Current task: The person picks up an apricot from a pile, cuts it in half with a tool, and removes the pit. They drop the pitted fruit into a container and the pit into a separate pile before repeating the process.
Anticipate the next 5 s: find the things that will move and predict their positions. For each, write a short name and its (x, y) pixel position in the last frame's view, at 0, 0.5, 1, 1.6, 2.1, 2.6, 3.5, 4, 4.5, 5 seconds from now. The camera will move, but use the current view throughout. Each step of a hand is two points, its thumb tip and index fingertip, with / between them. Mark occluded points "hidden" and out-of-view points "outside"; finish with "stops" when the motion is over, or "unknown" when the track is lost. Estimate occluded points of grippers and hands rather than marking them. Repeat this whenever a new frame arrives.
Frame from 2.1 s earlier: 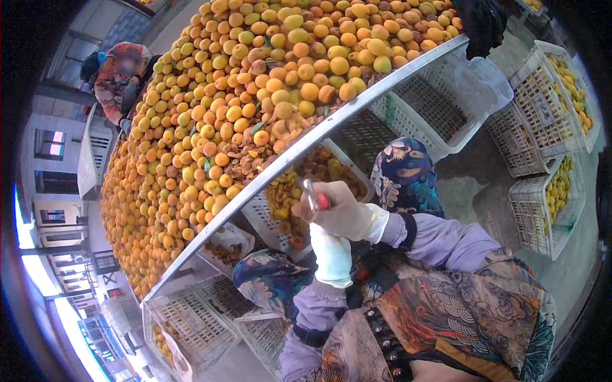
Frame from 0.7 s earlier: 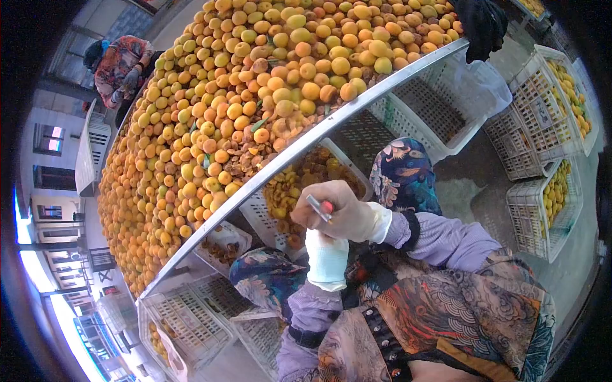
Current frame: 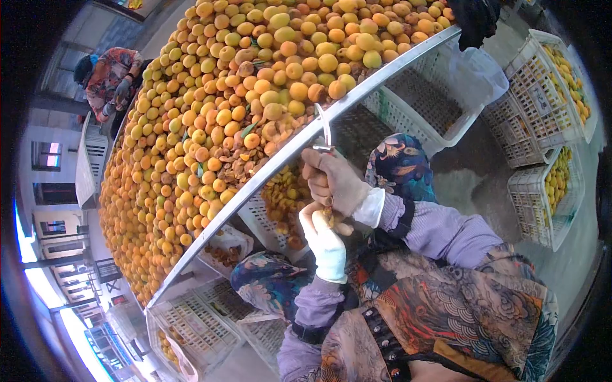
red-handled pitting knife: (325, 156) (321, 152) (327, 145) (334, 120) (336, 123) (333, 123) (309, 147) (294, 180) (302, 219) (302, 231)
orange apricot half: (328, 218) (330, 218) (316, 210) (299, 211) (290, 216) (249, 182) hidden hidden hidden hidden
orange apricot: hidden hidden hidden hidden hidden hidden (197, 154) (231, 183) (267, 215) (266, 225)
left hand: (318, 213)/(325, 205) (320, 211)/(331, 208) (324, 207)/(322, 198) (294, 206)/(297, 197) (273, 205)/(296, 206) (235, 170)/(253, 172) (209, 151)/(192, 152) (222, 195)/(222, 174) (256, 227)/(260, 199) (257, 240)/(258, 208)
right hand: (309, 151)/(313, 171) (303, 154)/(309, 176) (312, 142)/(315, 163) (316, 112)/(317, 137) (320, 117)/(321, 138) (317, 121)/(322, 142) (290, 157)/(298, 168) (280, 192)/(287, 195) (292, 236)/(300, 240) (291, 248)/(304, 254)

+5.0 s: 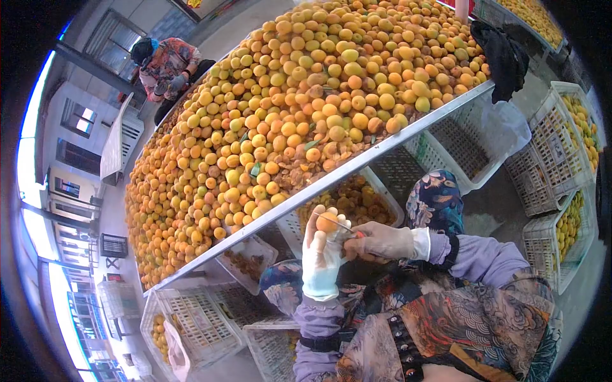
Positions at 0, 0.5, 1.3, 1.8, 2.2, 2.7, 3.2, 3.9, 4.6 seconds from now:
red-handled pitting knife: (356, 234) (353, 241) (352, 239) (351, 238) (353, 236) (353, 237) (355, 238) (350, 237) (371, 208)
orange apricot: (327, 223) (327, 228) (335, 224) (338, 224) (336, 223) (340, 223) (343, 228) (339, 227) (336, 228)
left hand: (319, 232)/(320, 208) (324, 234)/(322, 213) (326, 227)/(339, 216) (326, 226)/(343, 219) (333, 224)/(344, 218) (330, 227)/(345, 218) (332, 226)/(346, 225) (329, 223)/(342, 224) (328, 228)/(332, 219)
right hand: (345, 246)/(352, 256) (339, 254)/(340, 257) (335, 249)/(340, 257) (334, 251)/(344, 259) (339, 250)/(348, 259) (342, 251)/(351, 259) (345, 253)/(346, 256) (341, 254)/(349, 258) (356, 210)/(356, 223)

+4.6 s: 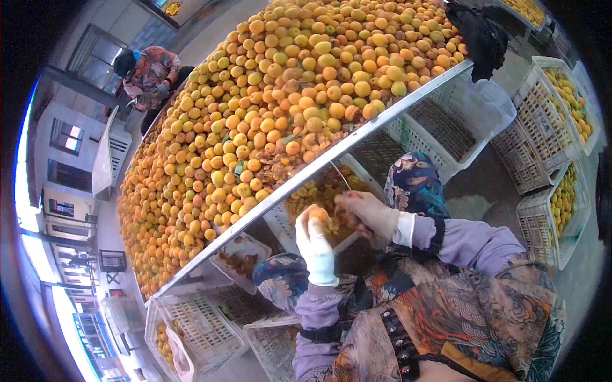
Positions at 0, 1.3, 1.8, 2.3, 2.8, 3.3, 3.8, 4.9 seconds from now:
red-handled pitting knife: (352, 195) (327, 216) (342, 202) (344, 202) (344, 202) (342, 201) (337, 201) (321, 144)
orange apricot: (318, 217) hidden (328, 224) (327, 220) (327, 216) (328, 214) (324, 214) (309, 164)
left hand: (310, 217)/(314, 209) (320, 214)/(332, 210) (339, 227)/(325, 217) (318, 219)/(304, 209) (333, 221)/(331, 213) (332, 219)/(330, 212) (331, 218)/(329, 212) (297, 155)/(306, 159)
right hand: (336, 197)/(338, 210) (321, 223)/(331, 215) (332, 219)/(333, 215) (334, 213)/(332, 209) (334, 211)/(336, 211) (335, 211)/(339, 207) (331, 209)/(334, 203) (309, 148)/(310, 148)

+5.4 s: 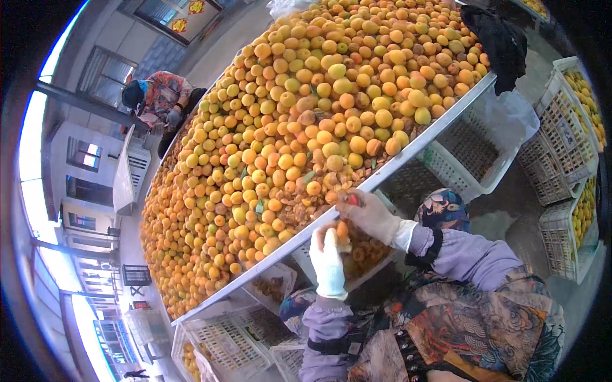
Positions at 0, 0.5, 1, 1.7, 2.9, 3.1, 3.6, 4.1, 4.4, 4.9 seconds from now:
red-handled pitting knife: (351, 199) (349, 212) (343, 236) (348, 262) (360, 274) (359, 267) (354, 262) (341, 266) (338, 258) (347, 256)
yellow apricot: hidden hidden (262, 228) (314, 268) (327, 282) (332, 275) (329, 270) (328, 270) (326, 267) (336, 263)
left hand: (332, 231)/(336, 225) (310, 245)/(301, 239) (268, 232)/(256, 223) (308, 277)/(310, 255) (319, 286)/(332, 276) (320, 278)/(329, 261) (327, 275)/(330, 259) (326, 272)/(330, 261) (325, 269)/(327, 261) (332, 263)/(341, 256)
right hand: (337, 205)/(338, 204) (342, 224)/(345, 218) (339, 249)/(346, 241) (343, 273)/(350, 275) (355, 286)/(354, 282) (358, 277)/(361, 278) (356, 272)/(356, 275) (344, 271)/(338, 276) (344, 269)/(340, 271) (350, 265)/(348, 270)

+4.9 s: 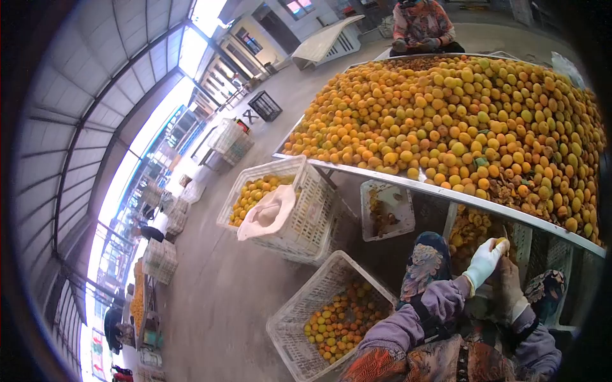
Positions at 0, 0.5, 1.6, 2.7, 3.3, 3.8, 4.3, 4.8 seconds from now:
red-handled pitting knife: (506, 250) (505, 260) (522, 246) (508, 256) (532, 237) (554, 240) (527, 253) (540, 237)
yellow apricot: (501, 245) (501, 246) (506, 253) (494, 257) (493, 252) (505, 270) (503, 273) (502, 277)
left hand: (505, 241)/(505, 245) (504, 245)/(503, 249) (506, 254)/(506, 241) (491, 241)/(499, 250) (486, 237)/(502, 248) (501, 250)/(507, 273) (506, 254)/(507, 269) (504, 263)/(503, 277)
right hand: (504, 257)/(492, 260) (504, 257)/(492, 265) (520, 241)/(511, 249) (502, 253)/(498, 256) (525, 234)/(521, 232) (547, 232)/(538, 243) (519, 244)/(516, 248) (535, 232)/(529, 250)

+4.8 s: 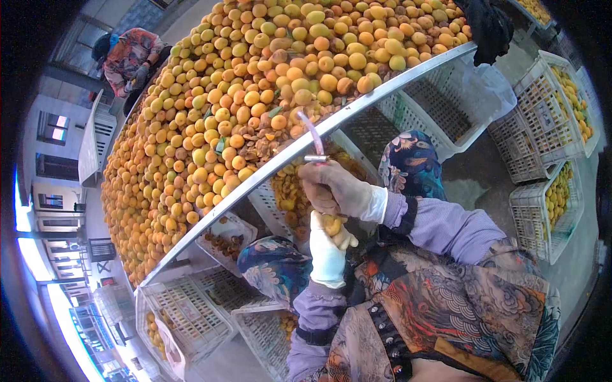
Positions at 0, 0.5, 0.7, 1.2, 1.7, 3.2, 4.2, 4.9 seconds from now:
red-handled pitting knife: (318, 162) (308, 233) (310, 199) (312, 233) (339, 129) (321, 155) (316, 188) (325, 220)
yellow apricot: (331, 224) (336, 230) (338, 232) (331, 219) (324, 205) hidden hidden hidden
yellow-orange apricot: hidden hidden hidden hidden hidden hidden (276, 192) (291, 213)
left hand: (318, 214)/(333, 222) (362, 239)/(360, 238) (354, 230)/(348, 217) (354, 223)/(362, 226) (306, 202)/(333, 194) (213, 180)/(204, 177) (269, 205)/(265, 180) (289, 225)/(281, 198)
right hand: (305, 168)/(320, 190) (303, 257)/(313, 251) (292, 213)/(303, 220) (310, 256)/(321, 252) (323, 128)/(327, 150) (313, 165)/(320, 166) (311, 197)/(317, 205) (319, 231)/(330, 238)

